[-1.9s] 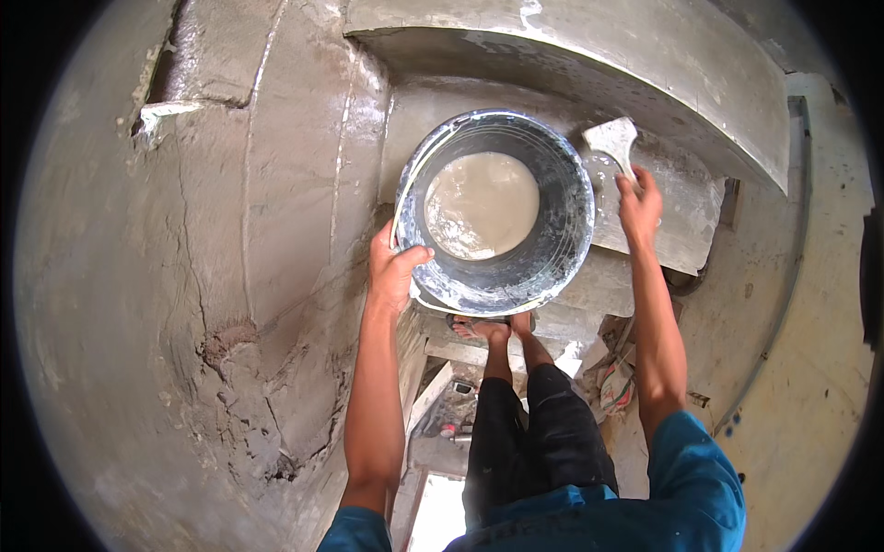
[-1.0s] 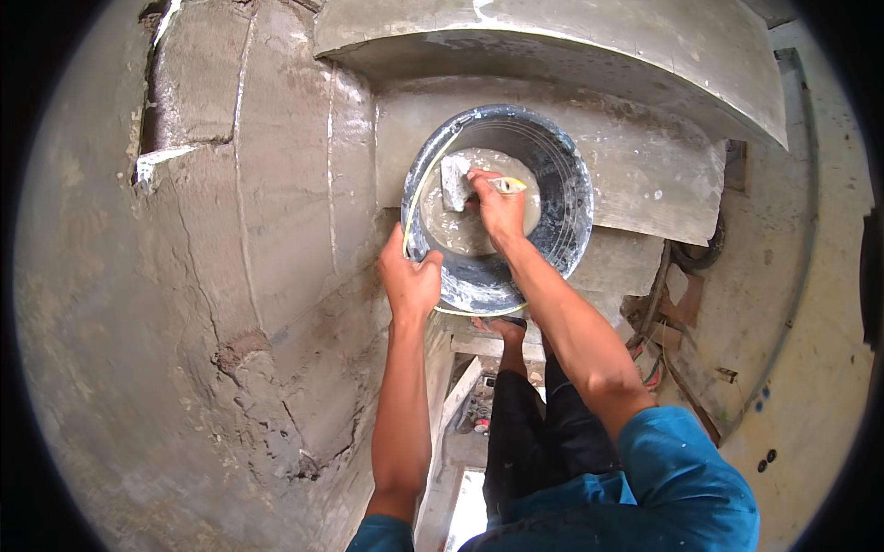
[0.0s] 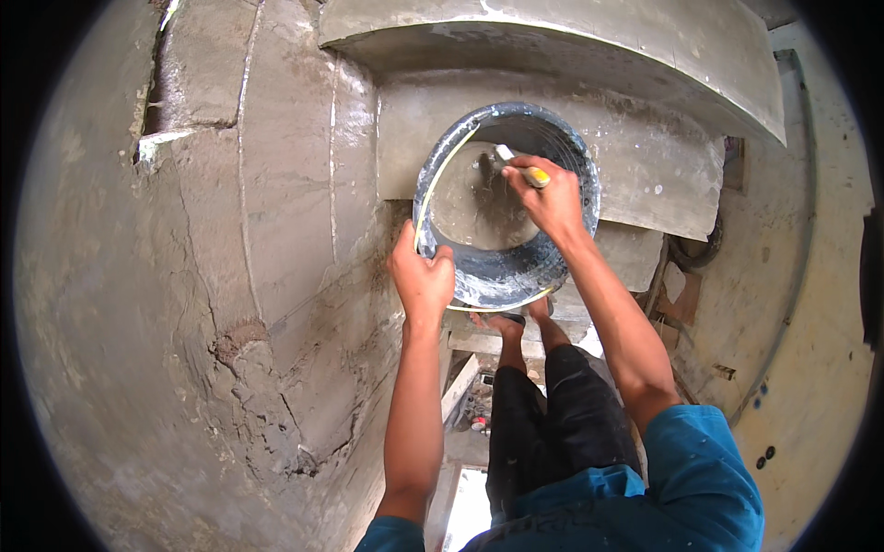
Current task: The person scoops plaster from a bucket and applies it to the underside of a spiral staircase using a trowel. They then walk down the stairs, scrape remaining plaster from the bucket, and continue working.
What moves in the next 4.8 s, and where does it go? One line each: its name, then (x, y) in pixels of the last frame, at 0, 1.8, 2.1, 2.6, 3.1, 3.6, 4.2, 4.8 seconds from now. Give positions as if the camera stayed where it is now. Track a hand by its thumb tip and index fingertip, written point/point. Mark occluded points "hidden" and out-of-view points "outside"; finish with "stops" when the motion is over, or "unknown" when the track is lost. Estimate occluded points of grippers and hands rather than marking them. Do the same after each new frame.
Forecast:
dark plastic bucket with yellow handle: (504, 206) (485, 414) (466, 415) (480, 410) (463, 421) (448, 441) (453, 433) (451, 433)
wide white paintbrush with yellowish handle: (511, 163) (621, 169) stops
left hand: (439, 249)/(432, 227) (489, 447)/(471, 437) (471, 449)/(449, 435) (475, 446)/(456, 436) (466, 453)/(443, 442) (454, 466)/(433, 457) stops
right hand: (509, 170)/(514, 163) (443, 402)/(412, 422) (407, 375)/(395, 367) (504, 307)/(509, 303) (465, 334)/(447, 334) (464, 332)/(457, 335) (308, 372)/(286, 366) (401, 401)/(390, 398)

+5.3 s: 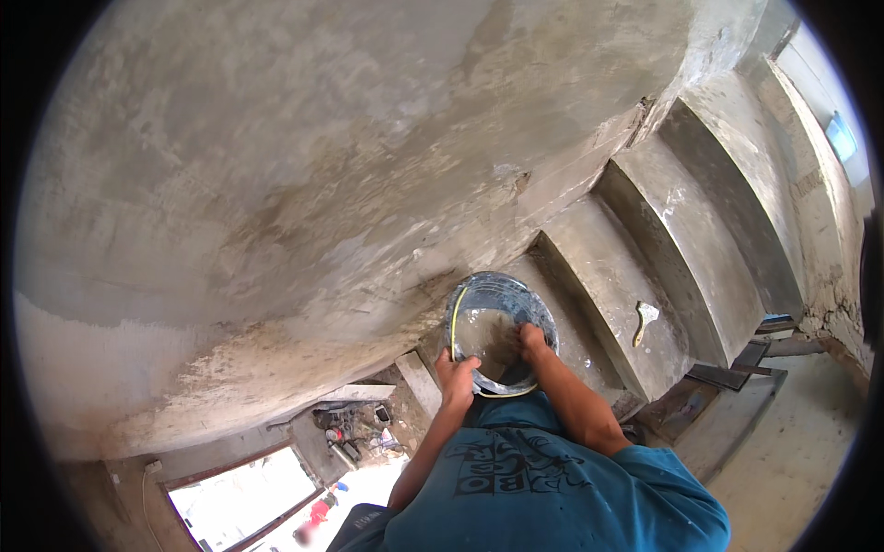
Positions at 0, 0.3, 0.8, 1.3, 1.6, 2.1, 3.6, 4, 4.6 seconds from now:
dark plastic bucket with yellow handle: (500, 333) (500, 337) (497, 336) (493, 343) (493, 335) (491, 345) (465, 394) (455, 410) (456, 399)
left hand: (477, 360)/(468, 344) (473, 361)/(463, 347) (472, 363)/(462, 347) (469, 361)/(462, 348) (472, 365)/(464, 351) (482, 372)/(472, 369) (469, 427)/(459, 424) (461, 434)/(453, 432) (462, 433)/(450, 429)
right hand: (519, 322)/(511, 326) (501, 298)/(485, 298) (510, 325)/(502, 325) (469, 282)/(449, 283) (505, 316)/(499, 320) (504, 345)/(501, 344) (468, 368)/(467, 365) (427, 350)/(416, 358) (467, 372)/(466, 379)

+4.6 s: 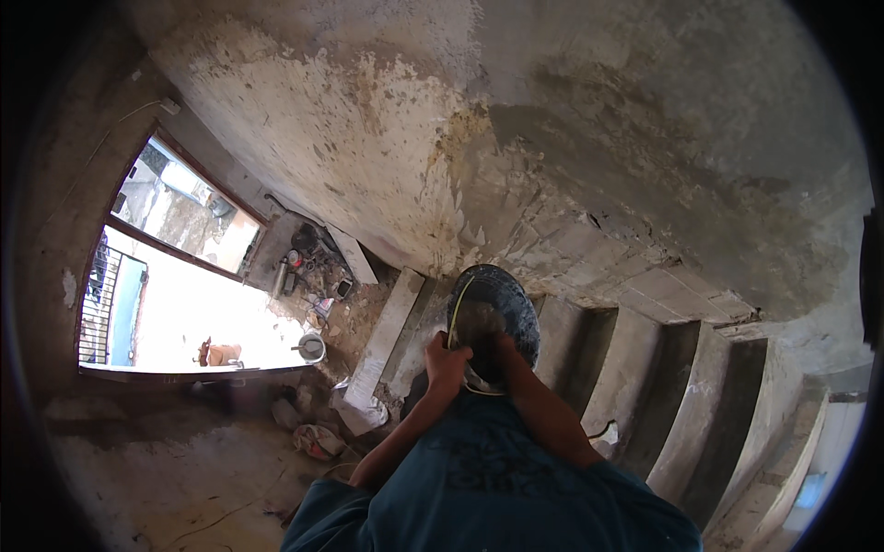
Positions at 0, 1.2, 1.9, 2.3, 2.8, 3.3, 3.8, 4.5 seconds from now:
dark plastic bucket with yellow handle: (493, 326) (488, 334) (484, 342) (494, 346) (501, 351) (506, 349) (500, 349) (525, 366)
left hand: (467, 353)/(458, 341) (460, 352)/(452, 345) (459, 364)/(452, 356) (483, 371)/(472, 364) (491, 369)/(477, 363) (487, 371)/(477, 362) (485, 371)/(474, 362) (514, 387)/(504, 376)
right hand: (488, 326)/(479, 329) (550, 241)/(531, 233) (568, 243)/(550, 232) (495, 351)/(487, 349) (601, 249)/(588, 240) (496, 348)/(484, 353) (536, 317)/(525, 319) (514, 383)/(519, 381)

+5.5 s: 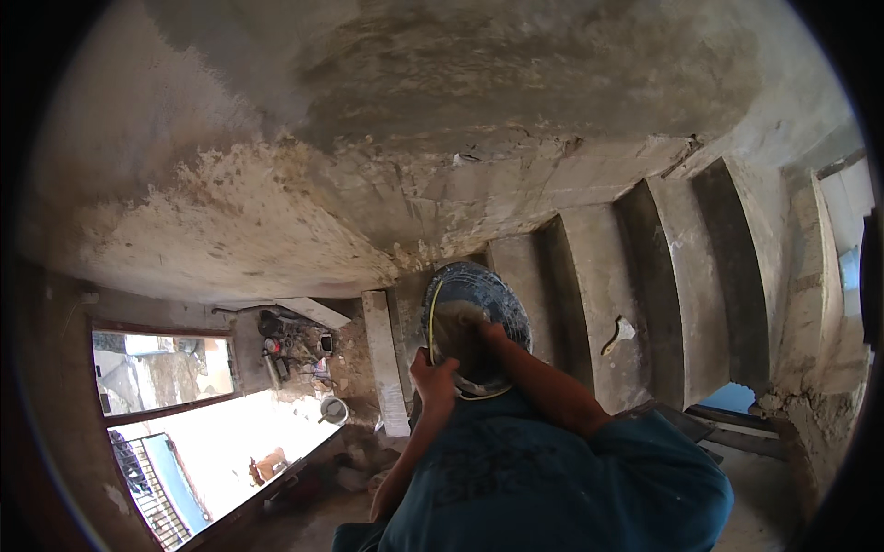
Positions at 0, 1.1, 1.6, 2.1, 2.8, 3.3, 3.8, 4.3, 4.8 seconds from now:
dark plastic bucket with yellow handle: (475, 328) (468, 322) (480, 322) (475, 324) (456, 325) (454, 327) stops
left hand: (452, 362)/(442, 350) (448, 355)/(438, 345) (455, 355)/(445, 344) (450, 354)/(441, 339) (436, 358)/(424, 346) (433, 360)/(421, 345) (429, 357)/(417, 342) stops
right hand: (473, 321)/(471, 328) (518, 229)/(500, 219) (487, 309)/(475, 310) (491, 234)/(473, 232) (472, 224)/(450, 224) (466, 305)/(455, 307) (455, 285)/(444, 287) (440, 237)/(422, 237) (444, 306)/(433, 310)

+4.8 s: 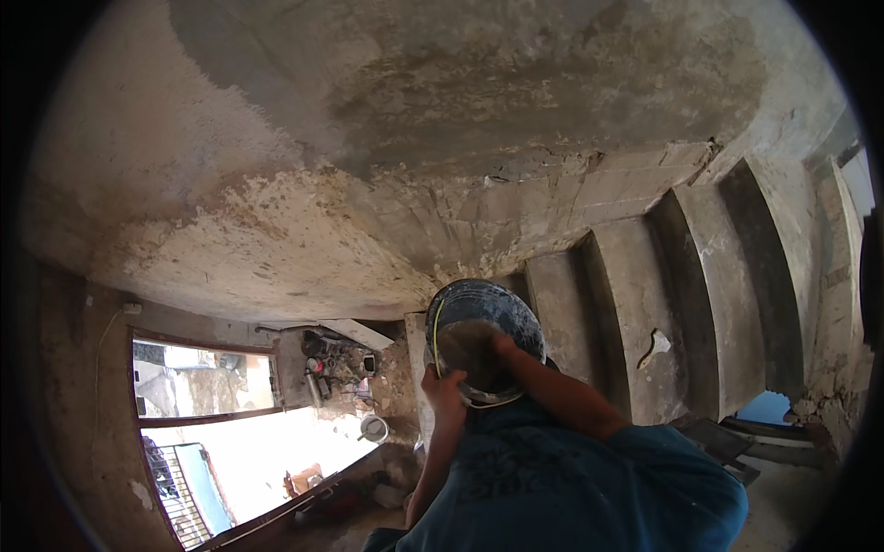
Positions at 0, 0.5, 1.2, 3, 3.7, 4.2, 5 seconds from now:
dark plastic bucket with yellow handle: (483, 342) (486, 339) (483, 336) (560, 293) (576, 293) (568, 313) (566, 322)
left hand: (460, 373)/(451, 361) (464, 369)/(454, 356) (460, 365)/(451, 351) (527, 307)/(526, 291) (538, 296)/(537, 282) (533, 314)/(534, 298) (526, 326)/(528, 309)
right hand: (482, 324)/(471, 327) (483, 305)/(473, 309) (477, 292)/(467, 297) (557, 298)/(547, 294) (585, 290)/(577, 286) (561, 326)/(554, 323) (568, 325)/(562, 319)

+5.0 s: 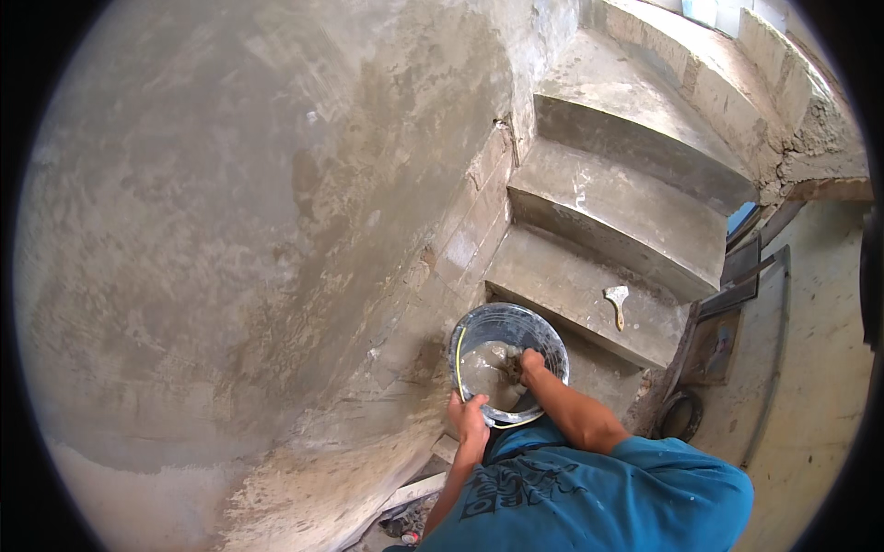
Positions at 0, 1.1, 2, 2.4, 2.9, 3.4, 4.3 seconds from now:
dark plastic bucket with yellow handle: (508, 364) (522, 389) (522, 391) (535, 375) (573, 354) (554, 386) (575, 421)
left hand: (483, 396)/(474, 384) (491, 421)/(483, 403) (483, 395)/(488, 372) (497, 368)/(510, 349) (542, 327)/(550, 324) (541, 348)/(554, 349) (566, 395)/(572, 386)
right hand: (524, 350)/(516, 350) (530, 382)/(526, 373) (554, 496)/(553, 497) (461, 506)/(460, 508) (458, 483)/(459, 480) (396, 418)/(396, 413) (441, 470)/(444, 466)

